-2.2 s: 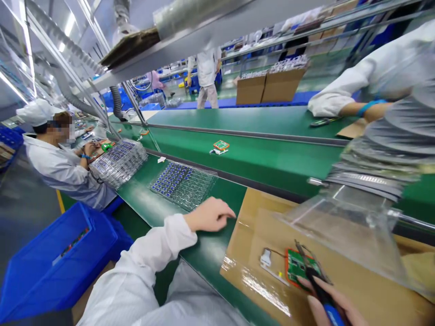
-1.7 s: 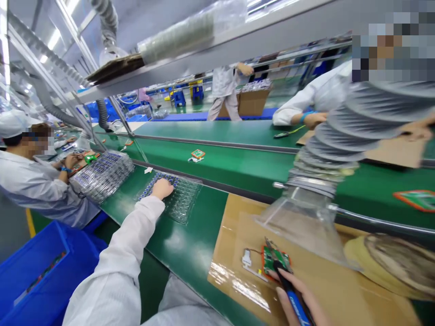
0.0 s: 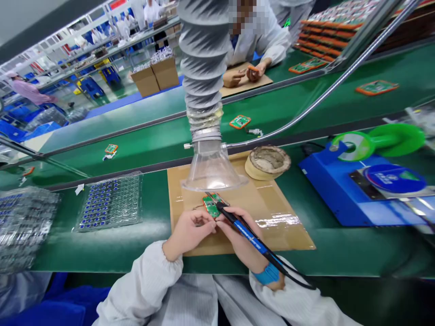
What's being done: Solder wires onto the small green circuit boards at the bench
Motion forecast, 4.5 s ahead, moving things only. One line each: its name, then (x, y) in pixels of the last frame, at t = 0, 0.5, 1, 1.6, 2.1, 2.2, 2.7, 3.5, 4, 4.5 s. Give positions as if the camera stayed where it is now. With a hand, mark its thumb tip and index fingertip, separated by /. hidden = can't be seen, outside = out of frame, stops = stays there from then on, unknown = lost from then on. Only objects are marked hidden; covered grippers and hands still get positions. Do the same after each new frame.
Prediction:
green circuit board in orange frame: (215, 205) (215, 205) (214, 205) (214, 205) (214, 205) (214, 205) (214, 205) (214, 205) (219, 203) (151, 144)
blue and black soldering iron: (249, 235) (253, 236) (263, 233) (256, 233) (255, 235) (256, 234) (254, 236) (299, 223) (304, 220) (299, 218)
left hand: (220, 223)/(215, 227) (207, 213)/(206, 218) (201, 207)/(200, 212) (200, 207)/(199, 212) (199, 207)/(199, 213) (199, 208)/(200, 213) (199, 208)/(199, 213) (199, 208)/(198, 213) (200, 205)/(194, 207) (152, 147)/(151, 148)
right hand: (219, 221)/(225, 211) (225, 218)/(229, 209) (237, 221)/(236, 217) (232, 220)/(231, 218) (230, 222)/(231, 219) (231, 222)/(231, 219) (229, 223)/(230, 219) (271, 208)/(276, 202) (280, 203)/(281, 193) (275, 208)/(282, 198)

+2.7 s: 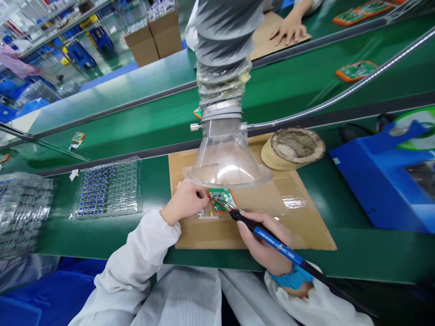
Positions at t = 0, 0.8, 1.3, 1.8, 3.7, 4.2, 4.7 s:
green circuit board in orange frame: (222, 199) (222, 199) (230, 197) (147, 123) (75, 142) stops
green circuit board in orange frame: (198, 112) (198, 112) (198, 112) (198, 112) hidden (209, 213) (209, 210)
blue and black soldering iron: (271, 239) (332, 228) (337, 223) (331, 221) hidden hidden (240, 226)
left hand: (203, 200)/(203, 206) (203, 200)/(203, 206) (205, 197)/(198, 199) (149, 129)/(148, 129) (112, 177)/(116, 178) (231, 240)/(222, 231) (223, 228)/(220, 224)
right hand: (240, 221)/(241, 217) (294, 207)/(302, 199) (306, 201)/(309, 188) (300, 207)/(309, 195) unknown

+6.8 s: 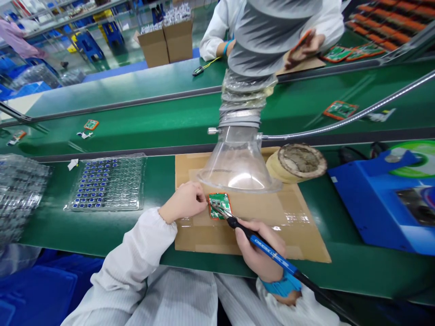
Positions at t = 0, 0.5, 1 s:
blue and black soldering iron: (262, 245) (265, 249) (302, 238)
right hand: (238, 227)/(239, 226) (238, 229)/(239, 226) (271, 221)/(271, 218)

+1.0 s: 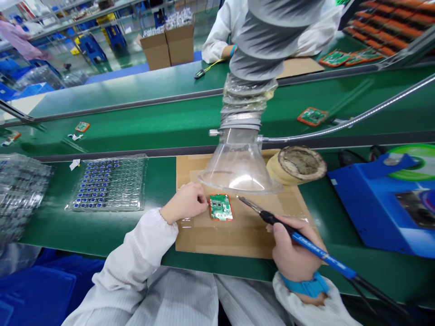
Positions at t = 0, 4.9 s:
left hand: (203, 203)/(201, 210) (189, 208)/(185, 207)
right hand: (272, 222)/(272, 220) (323, 238)/(303, 220)

